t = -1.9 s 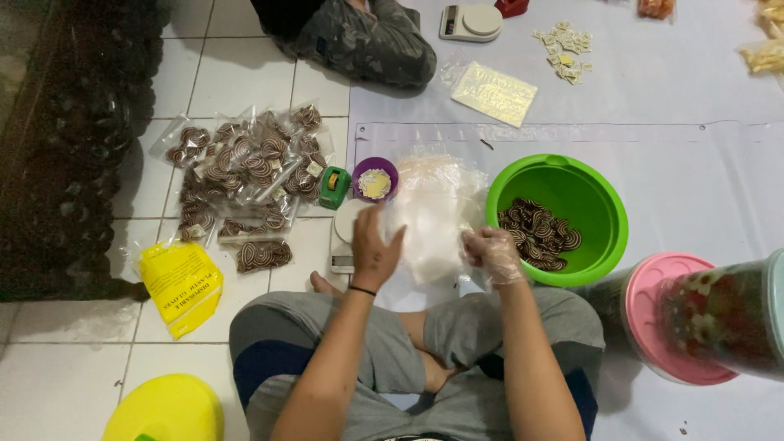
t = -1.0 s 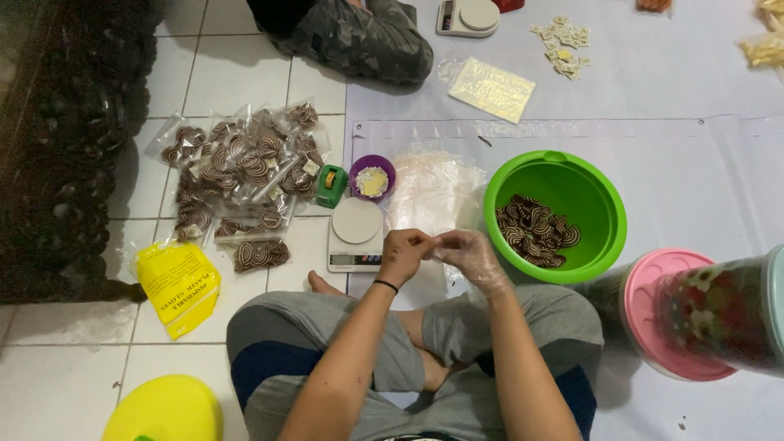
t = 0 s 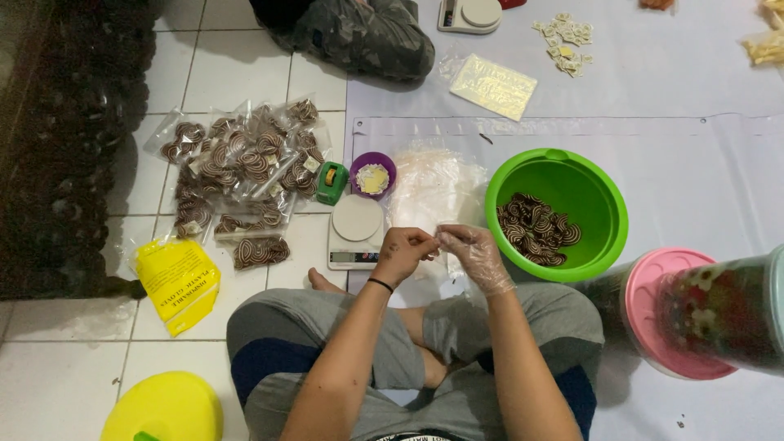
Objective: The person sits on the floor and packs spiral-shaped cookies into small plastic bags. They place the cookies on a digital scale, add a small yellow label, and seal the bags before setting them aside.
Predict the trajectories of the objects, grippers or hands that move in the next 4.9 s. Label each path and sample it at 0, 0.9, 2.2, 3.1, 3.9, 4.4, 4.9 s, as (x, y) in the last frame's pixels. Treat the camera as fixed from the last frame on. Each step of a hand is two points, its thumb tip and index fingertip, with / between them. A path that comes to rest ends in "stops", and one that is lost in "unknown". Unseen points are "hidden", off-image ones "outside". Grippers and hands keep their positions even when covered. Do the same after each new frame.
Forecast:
clear plastic bag: (435, 261) (440, 256) (443, 237) (446, 232) (464, 238) (463, 236) (454, 227)
handful of spiral cookies: hidden hidden hidden (517, 222) (520, 204) (473, 217) (448, 226)
left hand: (439, 243)/(439, 242) (433, 247)/(429, 259) (428, 225)/(425, 240) (432, 218)/(430, 230) (456, 213)/(456, 231) (449, 204)/(456, 226) (436, 202)/(444, 216)
right hand: (436, 233)/(436, 229) (432, 240)/(441, 222) (480, 234)/(514, 205) (514, 249)/(514, 240) (517, 202)/(520, 198) (466, 239)/(461, 207) (519, 198)/(529, 181)

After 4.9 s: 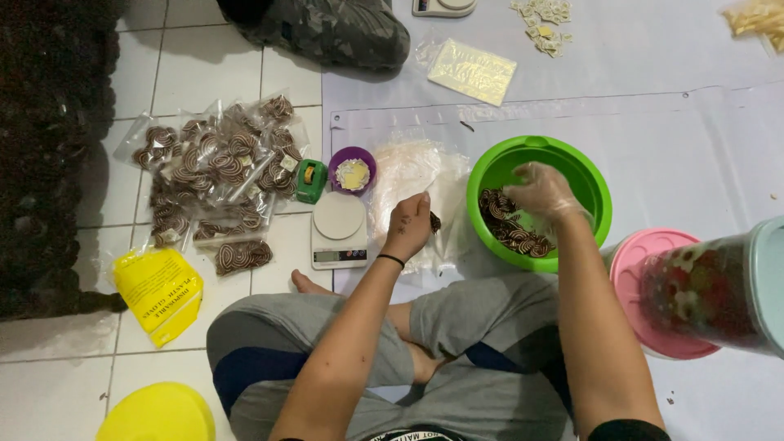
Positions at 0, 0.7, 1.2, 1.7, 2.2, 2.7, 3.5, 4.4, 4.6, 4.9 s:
clear plastic bag: (441, 223) (440, 225) (449, 227) (450, 230) (439, 225) (425, 213) (399, 225) (362, 195) (351, 200) (335, 210)
handful of spiral cookies: hidden (500, 208) (497, 183) (465, 204) (434, 216) (422, 202) hidden hidden hidden hidden
left hand: (422, 199)/(431, 212) (423, 201)/(431, 214) (435, 201)/(442, 220) (430, 199)/(443, 209) (418, 201)/(426, 200) (409, 190)/(427, 192) (385, 210)/(385, 198) (328, 198)/(323, 193) (314, 201)/(309, 196) (306, 204)/(309, 201)
right hand: (504, 192)/(515, 172) (492, 223)/(491, 208) (492, 183)/(493, 170) (458, 205)/(459, 191) (499, 200)/(503, 185) (418, 214)/(432, 193) (423, 199)/(422, 201) (387, 175)/(382, 178) (360, 181)/(359, 182) (340, 199)/(344, 192)

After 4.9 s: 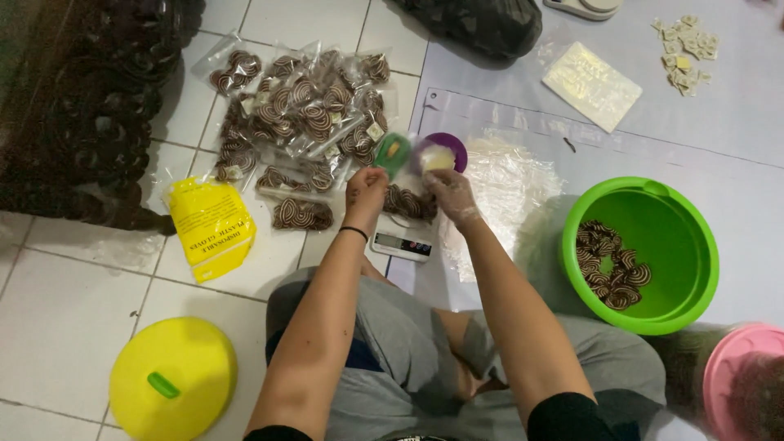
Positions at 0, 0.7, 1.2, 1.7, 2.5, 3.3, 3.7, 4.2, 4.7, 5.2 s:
clear plastic bag: (410, 190) (411, 188) (412, 188) (404, 165) (386, 156) (384, 157) (387, 157) (389, 164) (411, 190) (423, 237)
small yellow label: hidden hidden hidden hidden hidden hidden hidden hidden (488, 173) (439, 236)
left hand: (384, 176)/(385, 173) (383, 174)/(386, 172) (387, 177)/(386, 175) (379, 147)/(399, 157) (363, 153)/(364, 141) (365, 157)/(365, 146) (368, 157)/(371, 150) (370, 162)/(371, 153) (393, 181)/(384, 167) (416, 221)/(408, 214)
right hand: (420, 181)/(423, 173) (440, 169)/(454, 168) (437, 173)/(441, 173) (421, 161)/(423, 163) (437, 174)/(442, 163) (436, 173)/(436, 154) (453, 153)/(461, 157) (456, 155)/(457, 154) (489, 172)/(502, 171) (441, 242)/(447, 238)

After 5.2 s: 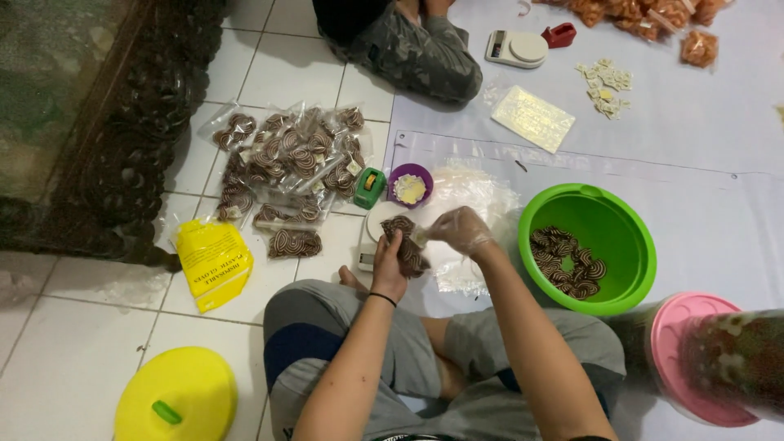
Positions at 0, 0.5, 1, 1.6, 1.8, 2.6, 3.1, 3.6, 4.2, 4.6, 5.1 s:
clear plastic bag: (408, 243) (412, 241) (426, 266) (445, 267) (442, 269) (448, 270) stops
left hand: (400, 226)/(393, 226) (409, 215)/(396, 232) (445, 252)/(451, 283) (435, 240)/(444, 250) (428, 242)/(442, 253) (425, 246)/(436, 239) (429, 249)/(436, 243) (433, 251)/(435, 243) (428, 250)/(434, 246) stops
right hand: (421, 239)/(426, 237) (443, 224)/(438, 217) (445, 254)/(445, 251) (461, 271)/(469, 237) (467, 260)/(471, 259) (471, 250)/(472, 241) (477, 252)/(476, 243) (474, 250)/(476, 245) (475, 257)/(472, 249) stops

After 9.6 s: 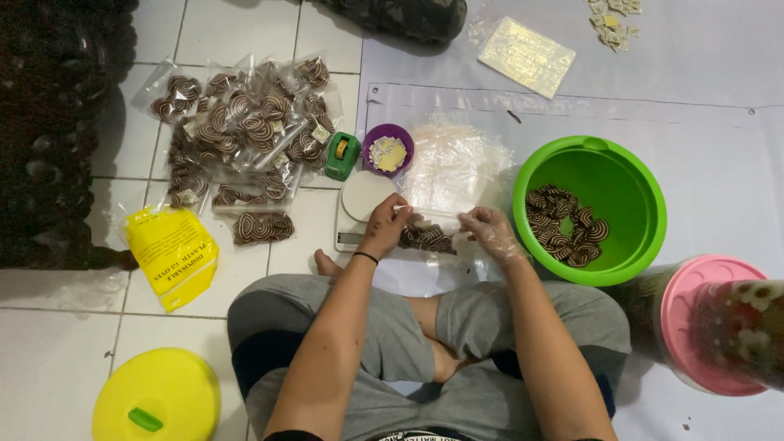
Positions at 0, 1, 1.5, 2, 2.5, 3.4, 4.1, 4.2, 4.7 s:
left hand: (408, 208)/(408, 210) (401, 208)/(399, 208) (337, 164)/(331, 168) (336, 165)/(337, 169) (329, 181)/(333, 186) (426, 225)/(426, 223) (430, 222)/(429, 224) (429, 222)/(429, 224) (426, 228)/(416, 247)
right hand: (454, 215)/(461, 222) (433, 222)/(437, 218) (439, 214)/(443, 212) (436, 218)/(440, 217) (436, 222)/(440, 218) stops

